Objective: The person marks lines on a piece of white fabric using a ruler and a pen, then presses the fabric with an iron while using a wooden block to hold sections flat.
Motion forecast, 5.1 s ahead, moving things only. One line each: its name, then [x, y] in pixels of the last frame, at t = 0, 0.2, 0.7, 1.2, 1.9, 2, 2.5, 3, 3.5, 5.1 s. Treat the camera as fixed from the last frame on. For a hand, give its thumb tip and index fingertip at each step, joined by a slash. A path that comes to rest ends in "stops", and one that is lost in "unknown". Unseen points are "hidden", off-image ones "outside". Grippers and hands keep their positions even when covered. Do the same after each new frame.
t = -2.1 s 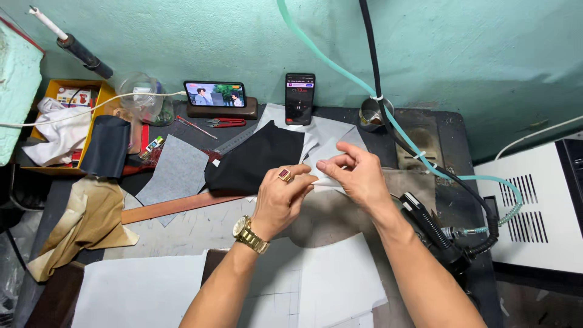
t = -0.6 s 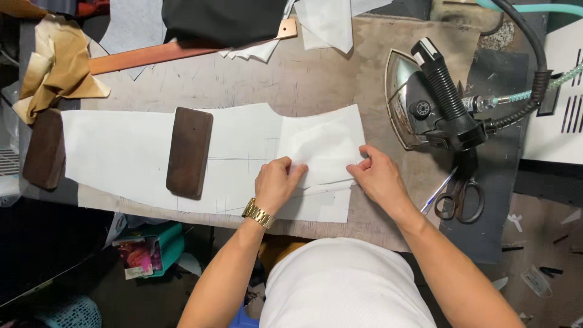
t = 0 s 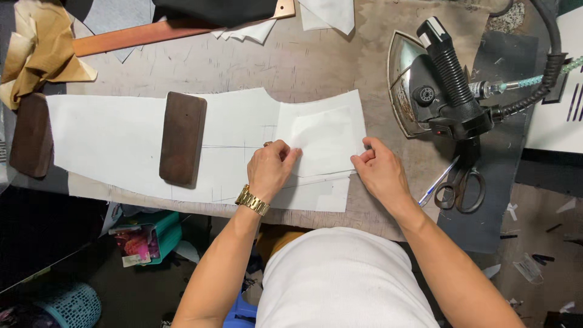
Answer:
steam iron with black handle: [435, 87] [435, 87] [435, 87] [435, 87] [435, 87] [435, 87] [398, 124] [331, 146] [312, 150] [305, 144]
dark wooden block with small hole: [183, 138] [183, 138] [183, 138] [183, 138] [183, 138] [183, 138] [183, 138] [183, 138] [188, 135] [80, 224]
small white interfacing fabric piece: [319, 137] [319, 137] [319, 138] [319, 137] [318, 139] [321, 140] [319, 141] [309, 146] stops
left hand: [295, 152]/[289, 158] [297, 154]/[288, 161] [306, 161]/[303, 133] [306, 161]/[302, 132] [306, 162]/[302, 133] [304, 162]/[301, 133] [301, 164]/[298, 136] [300, 161]/[298, 133] [205, 160]/[189, 137] unknown
right hand: [353, 159]/[363, 144] [355, 159]/[364, 143] [353, 160]/[365, 144] [353, 159]/[364, 144] [346, 141]/[347, 130] [388, 107]/[397, 93] [394, 89]/[404, 107] [327, 118]/[355, 131] [304, 127]/[332, 133] [291, 138]/[323, 125]

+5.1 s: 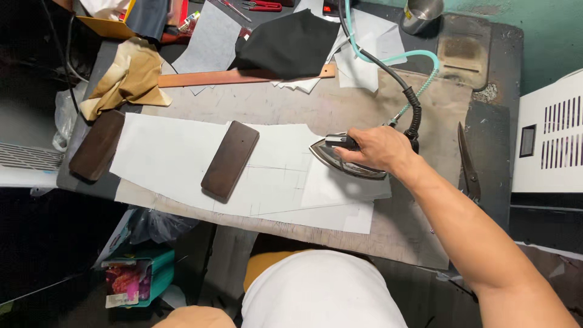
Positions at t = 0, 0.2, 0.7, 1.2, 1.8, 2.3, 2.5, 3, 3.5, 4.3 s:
steam iron with black handle: [351, 157] [352, 158] [354, 157] [349, 150] [347, 151] [346, 151] [346, 149] [348, 151] [344, 152] [350, 169]
left hand: outside/[517, 323] [325, 206]/[322, 190] [234, 167]/[215, 156] stops
right hand: [338, 153]/[361, 148] [335, 152]/[358, 147] [334, 152]/[356, 147] [331, 146]/[355, 146] [334, 144]/[356, 143] [333, 143]/[354, 141] [333, 143]/[353, 141] [336, 146]/[357, 144] [332, 146]/[354, 144] [338, 165]/[359, 164]

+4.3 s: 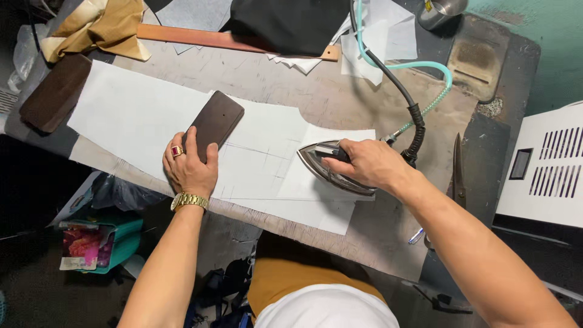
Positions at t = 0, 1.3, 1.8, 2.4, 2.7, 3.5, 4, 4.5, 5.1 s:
steam iron with black handle: [339, 168] [342, 166] [327, 168] [320, 179] [316, 180] [307, 189] [308, 191] [346, 179] [332, 183]
right hand: [326, 161]/[350, 164] [332, 152]/[354, 154] [315, 154]/[341, 160] [305, 176]/[330, 179] [302, 180]/[324, 181] [287, 203]/[308, 198] [287, 206]/[310, 198] [335, 174]/[361, 179] [321, 186]/[345, 187]

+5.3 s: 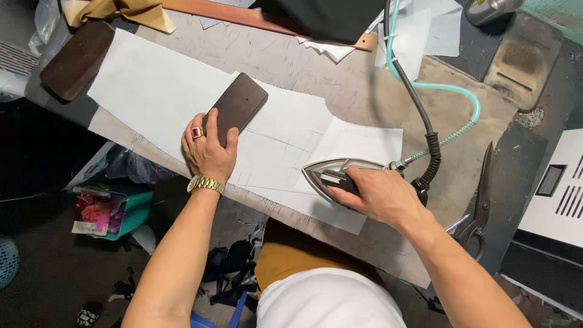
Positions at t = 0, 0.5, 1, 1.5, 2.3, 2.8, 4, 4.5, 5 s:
steam iron with black handle: [346, 183] [335, 185] [332, 185] [332, 183] [358, 144] [345, 177] [411, 165] [459, 144] [454, 147]
dark wooden block with small hole: [235, 109] [235, 108] [235, 109] [235, 109] [233, 110] [235, 108] [324, 148] [385, 206] [265, 121]
left hand: [235, 128]/[215, 110] [234, 128]/[215, 111] [234, 128]/[215, 110] [234, 129]/[215, 110] [233, 129]/[214, 111] [235, 129]/[215, 111] [334, 171]/[327, 149] [383, 223]/[386, 201] [273, 144]/[261, 122]
right hand: [332, 190]/[356, 190] [319, 195]/[341, 192] [315, 197]/[337, 193] [317, 191]/[340, 191] [351, 119]/[375, 132] [331, 194]/[354, 190] [421, 137]/[436, 147] [480, 104]/[495, 122] [474, 106]/[469, 118]

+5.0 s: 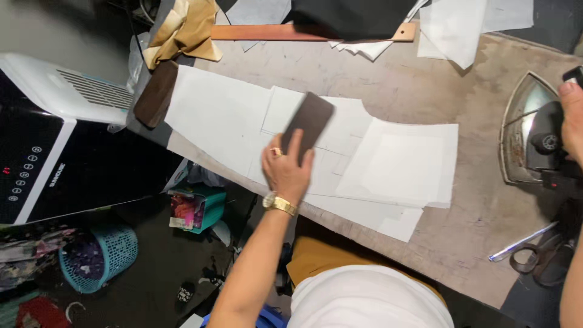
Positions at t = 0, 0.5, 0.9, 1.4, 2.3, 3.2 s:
steam iron with black handle: [545, 135] [554, 145] stops
dark wooden block with small hole: [306, 128] [233, 131] [387, 187] [303, 171] [300, 52] [290, 51]
left hand: [311, 151]/[298, 130] [242, 150]/[227, 130] [361, 207]/[374, 185] [287, 190]/[295, 171] [278, 70]/[285, 49] [190, 79]/[184, 68]
right hand: [566, 83]/[562, 97] [489, 189]/[502, 184] [451, 254]/[467, 254] [454, 250]/[462, 252] [459, 250]/[460, 251] [392, 181]/[392, 172]

